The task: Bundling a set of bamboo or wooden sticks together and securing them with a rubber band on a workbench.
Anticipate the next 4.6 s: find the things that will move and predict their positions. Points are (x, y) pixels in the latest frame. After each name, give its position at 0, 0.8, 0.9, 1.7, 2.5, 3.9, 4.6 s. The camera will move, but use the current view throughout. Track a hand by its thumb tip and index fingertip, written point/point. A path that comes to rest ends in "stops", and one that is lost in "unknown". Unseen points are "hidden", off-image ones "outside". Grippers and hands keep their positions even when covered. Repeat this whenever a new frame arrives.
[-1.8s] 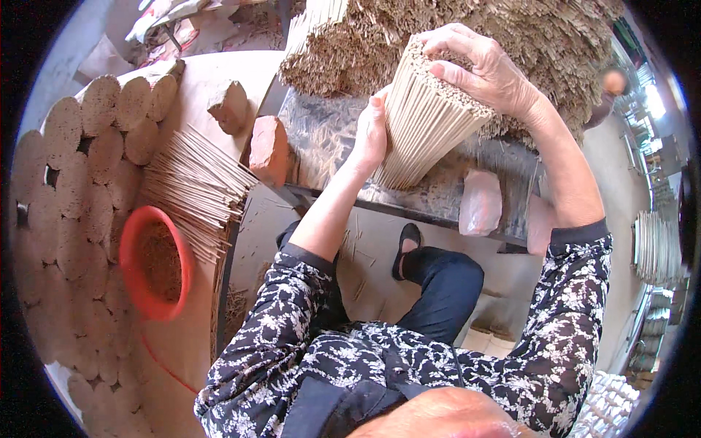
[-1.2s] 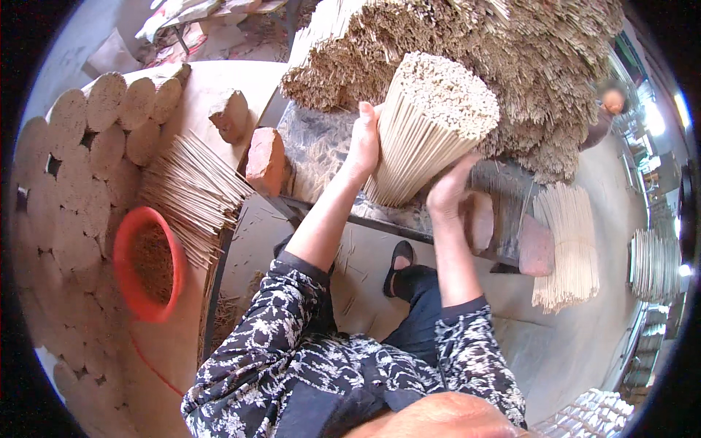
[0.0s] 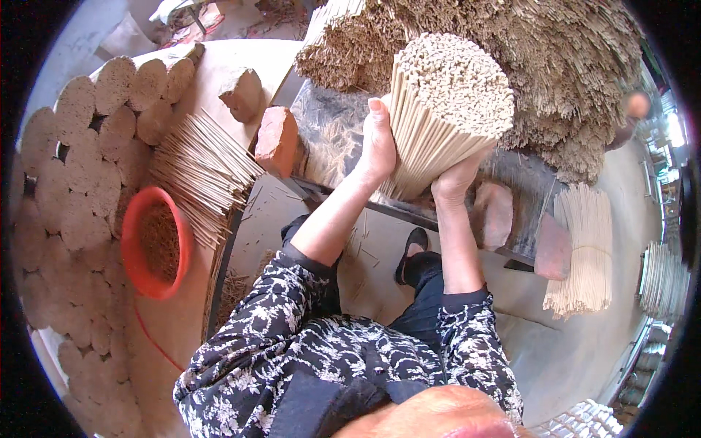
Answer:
bundle of bamboo sticks: (440, 120) (420, 131) (423, 132) (437, 128) (442, 124) (412, 173) (415, 174)
left hand: (375, 98)/(406, 91) (330, 100)/(372, 97) (338, 98)/(378, 96) (366, 101)/(405, 102) (371, 100)/(406, 101) (410, 154)/(414, 161) (398, 144)/(408, 151)
right hand: (489, 142)/(475, 117) (416, 86)/(427, 50) (425, 89)/(429, 50) (482, 158)/(475, 129) (409, 175)/(452, 130) (430, 153)/(450, 153) (458, 160)/(432, 157)

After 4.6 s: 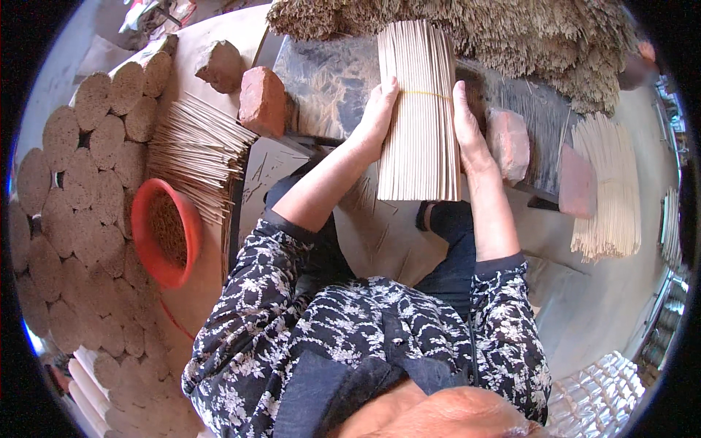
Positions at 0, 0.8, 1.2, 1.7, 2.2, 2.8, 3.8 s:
bundle of bamboo sticks: (418, 109) (420, 110) (420, 101) (440, 41) (444, 42) (435, 60) (408, 29)
red plastic strap: (173, 320) (173, 320) (173, 320) (173, 320) (173, 320) (173, 320) (186, 350)
left hand: (390, 78)/(406, 85) (381, 74)/(396, 91) (390, 70)/(406, 74) (368, 45)/(381, 5) (356, 34)/(391, 16) (369, 63)/(383, 44) (168, 309)/(164, 307)
right hand: (462, 87)/(434, 88) (472, 92)/(442, 97) (470, 83)/(438, 83) (510, 64)/(495, 32) (511, 53)/(483, 26) (504, 71)/(481, 50) (530, 118)/(486, 96)

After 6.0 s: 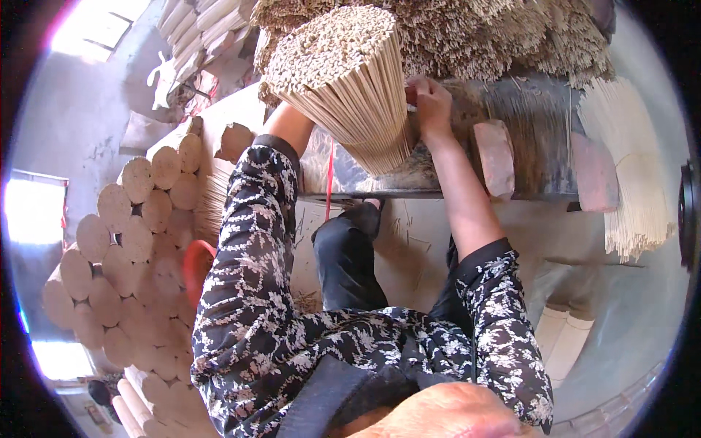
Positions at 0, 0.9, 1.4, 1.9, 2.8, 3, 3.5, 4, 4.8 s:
red plastic strap: (331, 170) (412, 81) (430, 122) (351, 207) (402, 161) (408, 160) (387, 178) (387, 179) (362, 189)
left hand: (361, 87)/(364, 79) (325, 95)/(326, 82) (302, 183)/(306, 181) (355, 192)/(358, 196) (391, 142)/(400, 142) (397, 144)/(408, 146) (366, 166)/(366, 171) (358, 171)/(355, 169) (354, 188)/(354, 185)
right hand: (409, 81)/(407, 78) (437, 80)/(434, 78) (470, 108)/(467, 102) (445, 180)/(441, 166) (420, 175)/(419, 155) (413, 180)/(420, 150) (422, 150)/(418, 145) (415, 133)/(412, 129) (419, 134)/(416, 131)

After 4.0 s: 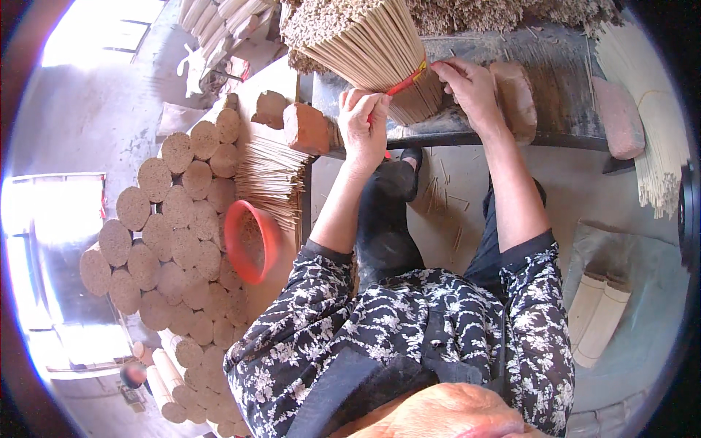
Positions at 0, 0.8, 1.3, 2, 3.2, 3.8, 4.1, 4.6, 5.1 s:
red plastic strap: (403, 84) (404, 96) (412, 105) (411, 94) (418, 102) (407, 87) (407, 83) (408, 72) (398, 78)
left hand: (387, 101)/(384, 100) (385, 118)/(384, 115) (393, 124)/(390, 121) (385, 112)/(385, 109) (391, 117)/(389, 115) (386, 121)/(383, 117) (382, 117)/(379, 113) (369, 110)/(370, 102) (371, 102)/(362, 86)
right hand: (436, 67)/(434, 66) (440, 68)/(438, 68) (453, 74)/(452, 73) (445, 69)/(443, 70) (454, 72)/(454, 71) (475, 76)/(462, 72) (475, 75)/(462, 72) (473, 93)/(484, 75) (420, 101)/(439, 71)

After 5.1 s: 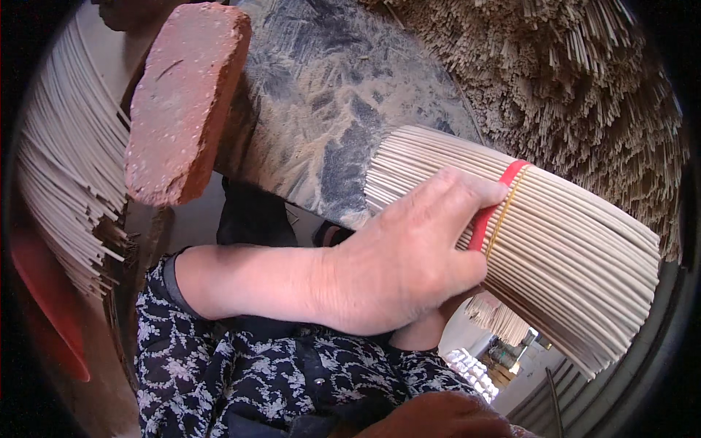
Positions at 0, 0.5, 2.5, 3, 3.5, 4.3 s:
red plastic strap: (486, 214) (481, 213) (541, 385) (544, 381) (544, 382) (496, 386)
left hand: (467, 274)/(496, 253) (462, 290)/(487, 273) (507, 265)/(501, 249) (503, 255)/(500, 241) (503, 254)/(500, 237) (437, 298)/(433, 270)
right hand: (458, 241)/(489, 203) (503, 249)/(497, 207) (537, 242)/(529, 225) (541, 239)/(536, 226) (545, 242)/(538, 228) (514, 288)/(510, 275)

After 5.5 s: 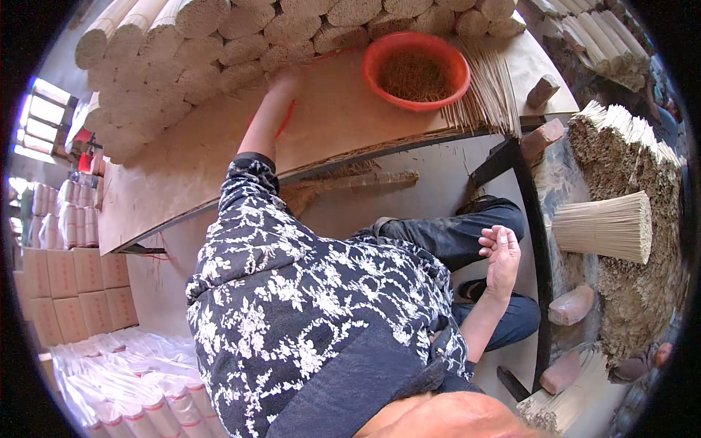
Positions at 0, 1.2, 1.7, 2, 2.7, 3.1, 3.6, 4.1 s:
red plastic strap: (288, 115) (237, 120) stops
yellow rubber band: hidden (376, 56) (381, 46) (403, 49) (553, 154) (580, 219) (632, 192) (659, 160)
left hand: (301, 68)/(294, 67) (369, 58)/(365, 54) (375, 43)/(373, 44) (402, 46)/(401, 48) (552, 148)/(547, 148) (557, 214)/(547, 206) (631, 113)/(622, 109) (648, 125)/(638, 133)
right hand: (502, 230)/(494, 229) (492, 211)/(483, 208) (493, 212)/(485, 210) (498, 213)/(490, 211) (554, 162)/(549, 163) (617, 230)/(617, 228) (661, 220)/(659, 223) (669, 202)/(658, 197)

